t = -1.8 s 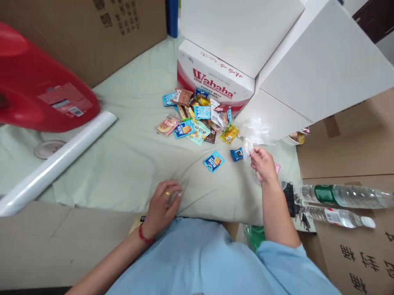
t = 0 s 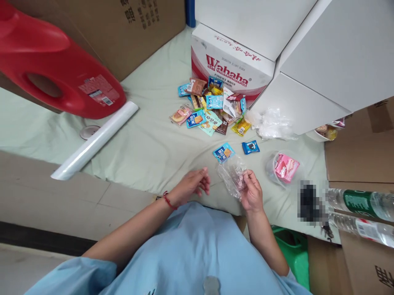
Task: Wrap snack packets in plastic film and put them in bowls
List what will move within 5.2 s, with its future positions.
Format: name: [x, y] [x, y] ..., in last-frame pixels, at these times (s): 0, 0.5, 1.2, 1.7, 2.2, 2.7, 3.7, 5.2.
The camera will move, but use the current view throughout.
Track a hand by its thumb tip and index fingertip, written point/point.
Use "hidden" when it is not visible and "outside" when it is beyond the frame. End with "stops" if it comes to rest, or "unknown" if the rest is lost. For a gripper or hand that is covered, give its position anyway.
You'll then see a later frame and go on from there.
clear plastic film sheet: [232, 175] [233, 172] [221, 180] [225, 184] [224, 176] [226, 176] [213, 168] [187, 171]
left hand: [209, 167]/[209, 182] [214, 176]/[206, 176] [196, 173]/[197, 167] [211, 184]/[209, 182] [200, 180]/[192, 175] [230, 202]/[220, 185] [197, 162]/[196, 169] [168, 158]/[166, 162]
right hand: [245, 174]/[245, 176] [258, 174]/[260, 174] [249, 174]/[252, 176] [245, 174]/[248, 175] [251, 175]/[252, 176] [248, 171]/[249, 174] [237, 179]/[239, 175] [216, 175]/[224, 166]

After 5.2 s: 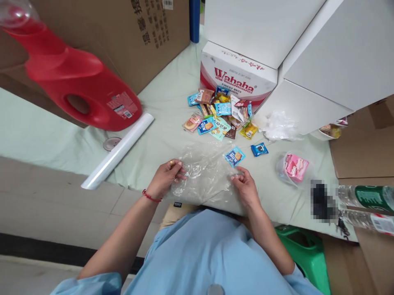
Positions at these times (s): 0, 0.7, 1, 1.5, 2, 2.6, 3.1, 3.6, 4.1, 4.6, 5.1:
clear plastic film sheet: [206, 174] [215, 175] [214, 179] stops
long white snack packet: [236, 109] [236, 109] [236, 109] [234, 103] [216, 145] [210, 174] [213, 170] [210, 176] [210, 176] [210, 176] [209, 179]
long white snack packet: hidden hidden hidden hidden [245, 117] [245, 117] [245, 117] [244, 116] [220, 161] [210, 176] [210, 175]
left hand: [187, 162]/[183, 167] [198, 170]/[200, 158] [201, 181]/[201, 161] [200, 185]/[202, 162] [200, 189]/[200, 159] [200, 180]/[198, 156] [196, 189]/[199, 159] [193, 194]/[199, 161] stops
right hand: [231, 177]/[236, 168] [244, 179]/[247, 173] [253, 171]/[253, 171] [234, 120]/[235, 115] [232, 150]/[228, 149] [214, 181]/[208, 171] [218, 179]/[214, 169] [243, 120]/[246, 112] [240, 161]/[234, 158] [217, 184]/[215, 167] [218, 183]/[215, 168]

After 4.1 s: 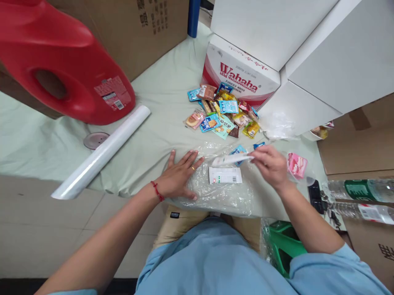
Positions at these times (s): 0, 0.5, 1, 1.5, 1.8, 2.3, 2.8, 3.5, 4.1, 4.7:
clear plastic film sheet: [220, 180] [220, 180] [220, 180] [220, 180] [220, 180] [220, 180] [220, 180] [220, 176] [216, 164] [225, 162]
long white snack packet: [225, 175] [225, 175] [222, 179] [224, 176] [230, 177] [245, 172] [241, 178] stops
long white snack packet: [233, 159] [220, 176] [221, 175] [223, 174] [229, 175] [244, 170] [242, 178] stops
right hand: [253, 159]/[246, 156] [225, 184]/[222, 166] [226, 183]/[222, 168] [225, 181]/[222, 167] [231, 182]/[228, 168] [242, 178]/[239, 162] [233, 197]/[230, 177] [243, 177]/[237, 177] [235, 165]/[237, 167] [249, 152]/[247, 155]

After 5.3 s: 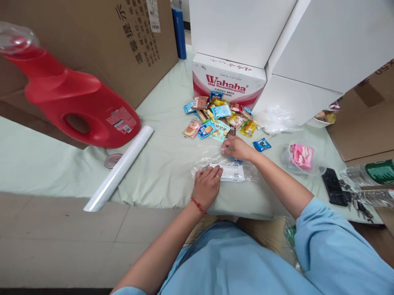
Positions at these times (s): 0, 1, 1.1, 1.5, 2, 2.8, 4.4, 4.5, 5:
clear plastic film sheet: [223, 166] [227, 174] [230, 174] [236, 172] [233, 173] [222, 172] [312, 155] [312, 155] [309, 156]
long white snack packet: [230, 173] [231, 173] [231, 172] [242, 169] [235, 171] [223, 172] [313, 155] [313, 155] [310, 156]
long white snack packet: [230, 172] [231, 172] [232, 171] [242, 168] [235, 171] [223, 171] [313, 155] [313, 155] [310, 156]
left hand: [218, 177]/[224, 170] [206, 171]/[201, 172] [209, 171]/[206, 173] [237, 187]/[230, 171] [235, 189]/[229, 171] [210, 199]/[218, 189] [222, 188]/[221, 178] [223, 189]/[224, 181] [222, 194]/[231, 186]
right hand: [225, 151]/[224, 151] [226, 184]/[215, 182] [225, 184]/[215, 184] [244, 181]/[234, 178] [250, 169]/[251, 172] [219, 182]/[219, 168] [311, 155]/[321, 147] [312, 157]/[323, 147] [313, 156]/[310, 155]

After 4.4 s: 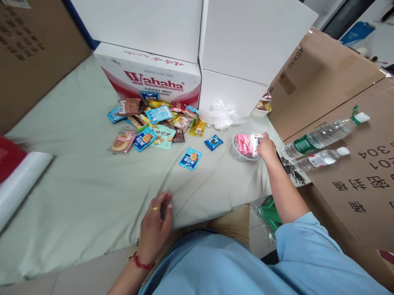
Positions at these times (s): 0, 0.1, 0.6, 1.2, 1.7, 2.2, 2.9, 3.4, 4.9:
clear plastic film sheet: hidden hidden hidden [216, 117] [212, 115] [206, 146] [183, 187] stops
left hand: [171, 205]/[169, 194] [172, 206]/[173, 195] [174, 211]/[182, 199] [175, 213]/[184, 205] [174, 213]/[183, 207] [169, 205]/[173, 199] [172, 187]/[174, 198] [181, 199]/[177, 195] [150, 197]/[148, 200]
right hand: [257, 143]/[263, 134] [257, 145]/[264, 134] [257, 144]/[256, 143] [257, 148]/[254, 145] [211, 119]/[213, 114] [211, 151]/[217, 152] [205, 185]/[207, 180] [187, 193]/[193, 194] [206, 179]/[209, 175]

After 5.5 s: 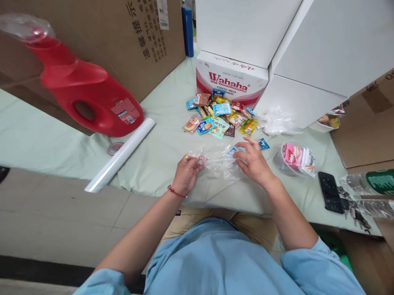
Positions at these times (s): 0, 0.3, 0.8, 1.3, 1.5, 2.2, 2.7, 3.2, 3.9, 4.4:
clear plastic film sheet: [219, 162] [217, 157] [221, 165] [217, 169] [218, 172] stops
pink biscuit packet: [192, 124] [192, 124] [192, 124] [192, 124] [192, 124] [188, 126] [216, 143] [244, 185] [217, 163] [221, 166]
left hand: [202, 157]/[195, 159] [200, 140]/[197, 142] [189, 145]/[182, 139] [214, 168]/[218, 160] [204, 166]/[207, 154] [202, 171]/[201, 153] [202, 171]/[202, 153] [203, 171]/[201, 150] stops
right hand: [237, 158]/[232, 159] [234, 169]/[234, 173] [209, 185]/[205, 184] [222, 179]/[221, 167] [235, 178]/[236, 166] [188, 126]/[184, 123] [210, 146]/[211, 141] [248, 190]/[244, 188] [215, 165]/[214, 156] [233, 130]/[231, 130]

